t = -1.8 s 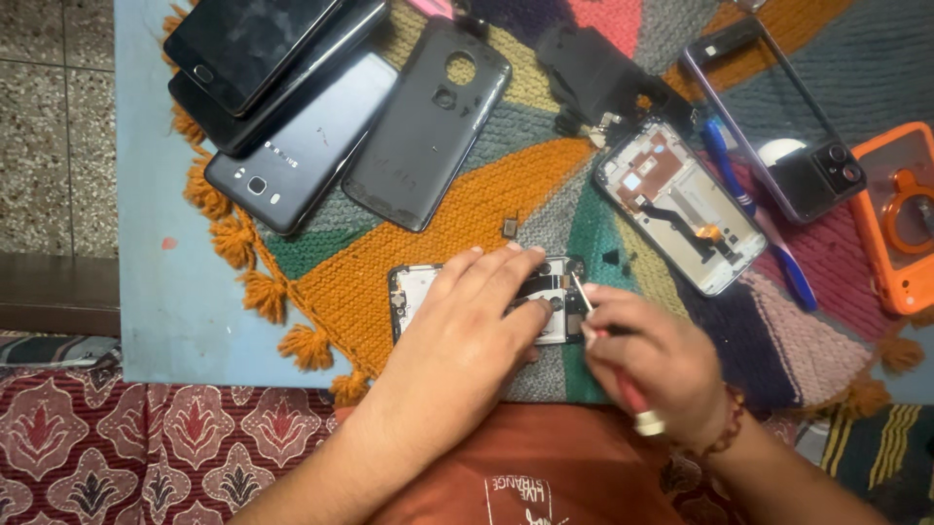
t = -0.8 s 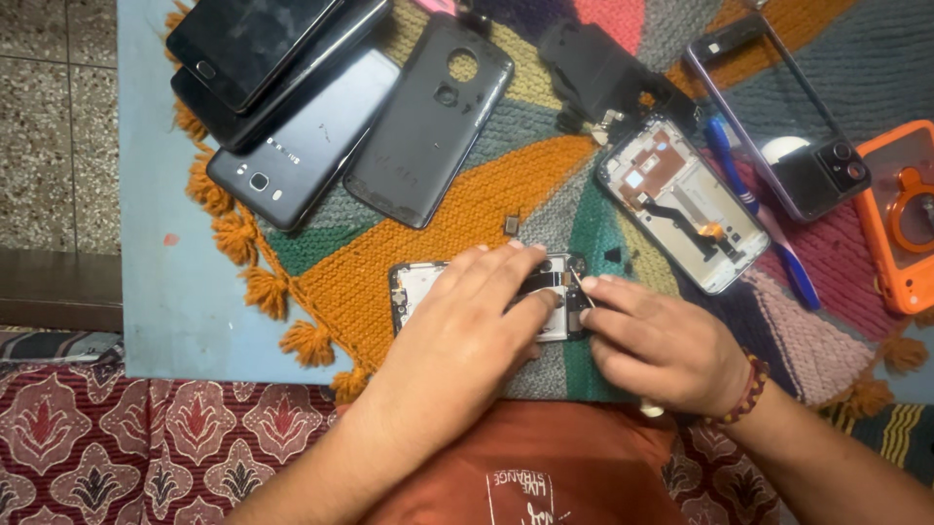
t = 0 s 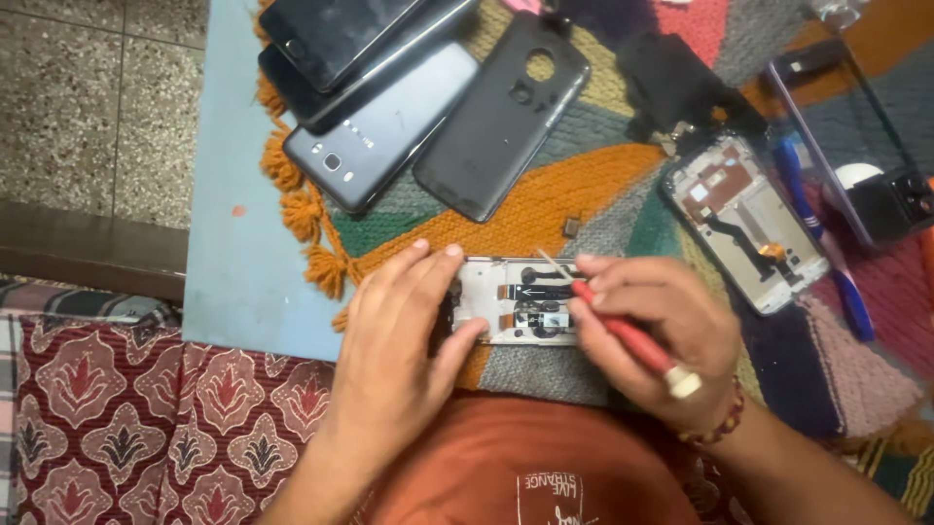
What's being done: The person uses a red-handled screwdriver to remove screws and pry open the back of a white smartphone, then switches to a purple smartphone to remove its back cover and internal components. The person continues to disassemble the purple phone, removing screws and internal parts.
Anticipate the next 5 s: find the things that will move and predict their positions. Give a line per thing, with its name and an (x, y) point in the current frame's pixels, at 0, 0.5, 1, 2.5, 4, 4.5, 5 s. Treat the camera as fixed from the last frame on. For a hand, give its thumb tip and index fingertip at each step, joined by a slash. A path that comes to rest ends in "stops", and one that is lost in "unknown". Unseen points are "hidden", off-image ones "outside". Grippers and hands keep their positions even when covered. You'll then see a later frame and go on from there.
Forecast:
red-handled screwdriver: (625, 332) (551, 342) (555, 342) (684, 283) (783, 278) (738, 352) (714, 350)
opened white phone chassis: (514, 302) (545, 301) (544, 301) (529, 290) (515, 290) (511, 283) (510, 284)
left hand: (480, 326)/(453, 250) (500, 296)/(492, 231) (509, 269)/(516, 205) (538, 346)/(530, 233) (513, 342)/(512, 253) (522, 334)/(529, 251) (572, 280)/(585, 254)
right hand: (578, 311)/(598, 301) (529, 337)/(534, 329) (540, 333)/(543, 328) (621, 262)/(623, 244) (733, 238)/(724, 228) (675, 307)/(682, 294) (638, 325)/(644, 300)

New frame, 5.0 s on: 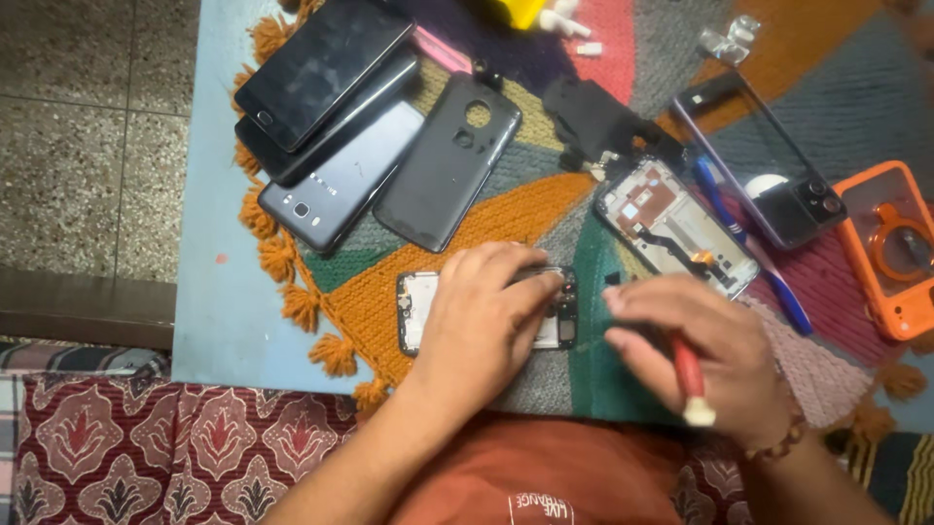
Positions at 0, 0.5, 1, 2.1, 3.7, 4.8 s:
red-handled screwdriver: (684, 359) (658, 301) (621, 270) (629, 273) (606, 295) (622, 280)
left hand: (546, 303)/(554, 277) (548, 308)/(554, 282) (518, 368)/(513, 317) (519, 367)/(516, 320) stops
right hand: (612, 340)/(614, 316) (623, 274)/(628, 266) (592, 292)/(600, 279) (602, 298)/(604, 278) (602, 304)/(596, 286) (599, 303)/(595, 279)

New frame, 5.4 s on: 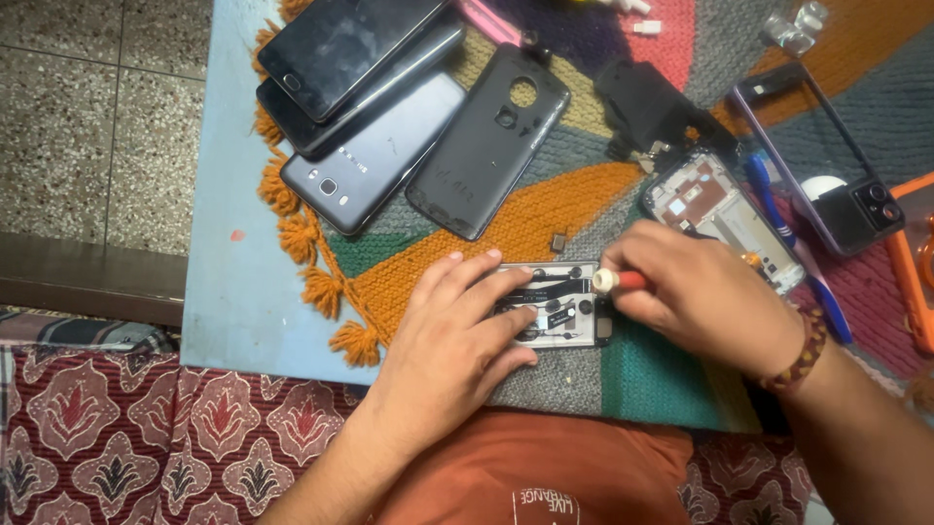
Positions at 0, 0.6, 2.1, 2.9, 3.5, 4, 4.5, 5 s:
red-handled screwdriver: (626, 280) (622, 279) (688, 326) (643, 377) (663, 361) (629, 337) (694, 294) (723, 274)
black flex ribbon cable: (547, 290) (547, 290) (547, 290) (547, 290) (534, 304) (539, 303) (554, 271) (557, 218)
left hand: (533, 359)/(531, 314) (532, 359)/(533, 314) (529, 361)/(528, 317) (535, 361)/(530, 315) (533, 364)/(532, 319) (532, 368)/(529, 282) (534, 375)/(459, 255) (526, 353)/(522, 287)
right hand: (616, 301)/(616, 272) (611, 299)/(616, 271) (642, 336)/(598, 296) (590, 380)/(599, 301) (621, 360)/(600, 310) (577, 327)/(588, 284) (624, 281)/(622, 254) (650, 286)/(630, 257)

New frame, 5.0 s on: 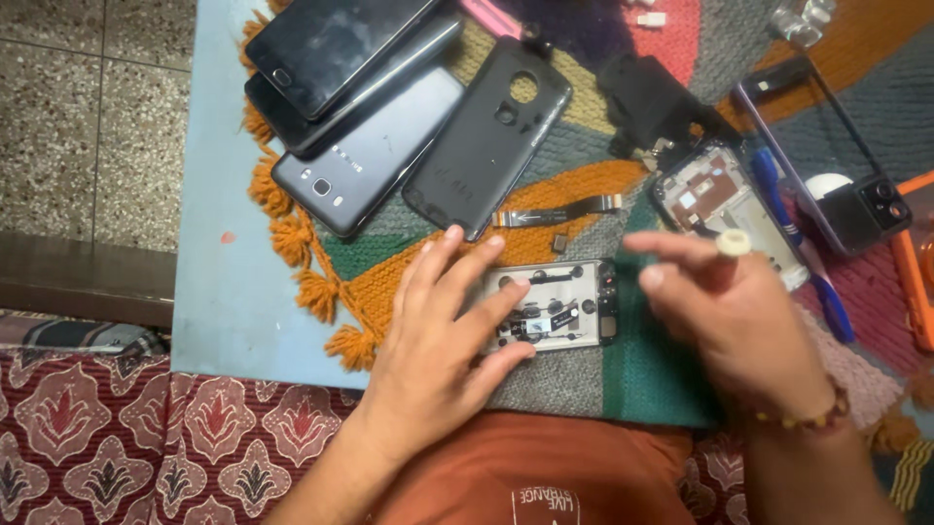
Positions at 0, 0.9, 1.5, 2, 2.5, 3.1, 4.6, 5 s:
red-handled screwdriver: (722, 270) (650, 340) (642, 335) (720, 308) (649, 337) (634, 319) (702, 288) (723, 275)
small black speaker module: (607, 327) (605, 324) (641, 296) (670, 272) (661, 284) stops
small dark circuit board: (607, 290) (607, 290) (607, 290) (607, 290) (607, 290) (607, 286) (647, 249) (642, 239)
left hand: (525, 352)/(520, 286) (540, 364)/(531, 301) stops
right hand: (649, 282)/(629, 253) (589, 337)/(624, 298) (606, 315)/(625, 301) (673, 280)/(683, 271) (598, 328)/(622, 300) (599, 324)/(622, 305) (656, 274)/(659, 280) (670, 265)/(666, 254)

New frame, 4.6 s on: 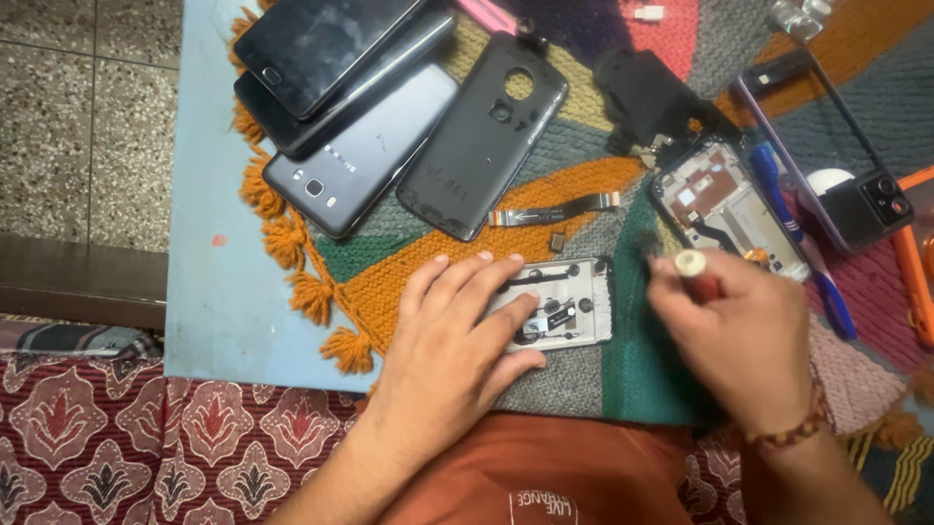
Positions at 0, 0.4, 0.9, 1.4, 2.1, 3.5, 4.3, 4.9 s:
red-handled screwdriver: (702, 284) (723, 270) (764, 323) (682, 383) (752, 347) hidden hidden hidden
left hand: (539, 363)/(530, 299) (537, 365)/(531, 301) (521, 375)/(507, 273) (493, 370)/(483, 300) (494, 365)/(470, 262) stops
right hand: (655, 270)/(658, 276) (670, 261)/(666, 250) (800, 296)/(739, 325) (633, 366)/(653, 361) (707, 331)/(730, 323) (825, 493)/(833, 475) (792, 454)/(821, 445) (791, 451)/(827, 440)

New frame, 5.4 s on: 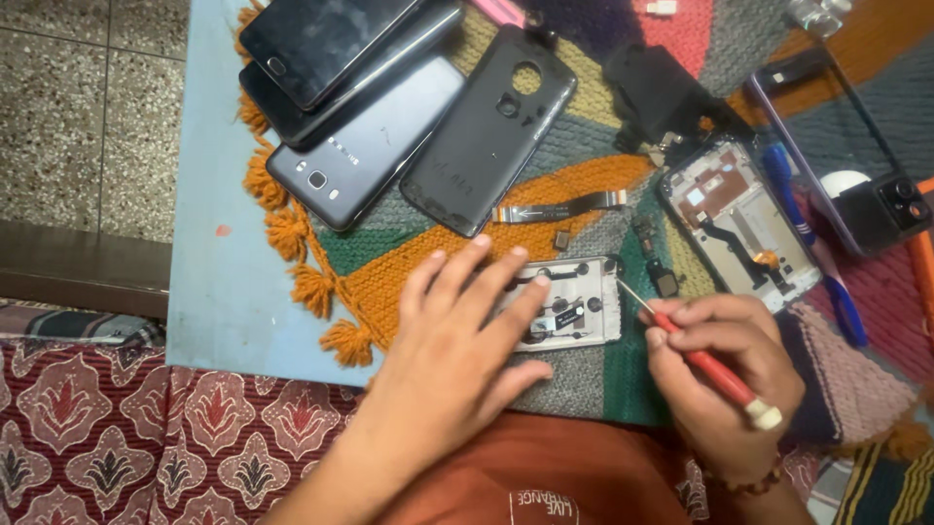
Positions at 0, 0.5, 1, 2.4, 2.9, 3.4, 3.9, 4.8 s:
red-handled screwdriver: (700, 357) (750, 345) (710, 320) (707, 350) (709, 335) (734, 305) (819, 341) (710, 341)
left hand: (543, 374)/(542, 282) (547, 366)/(548, 287) (540, 362)/(537, 270) stops
right hand: (652, 336)/(671, 336) (715, 331)/(718, 330) (669, 303)/(694, 302) (658, 334)/(675, 330) (663, 319)/(674, 318) (698, 303)/(711, 298) (760, 315)/(767, 304) (662, 318)/(687, 316)

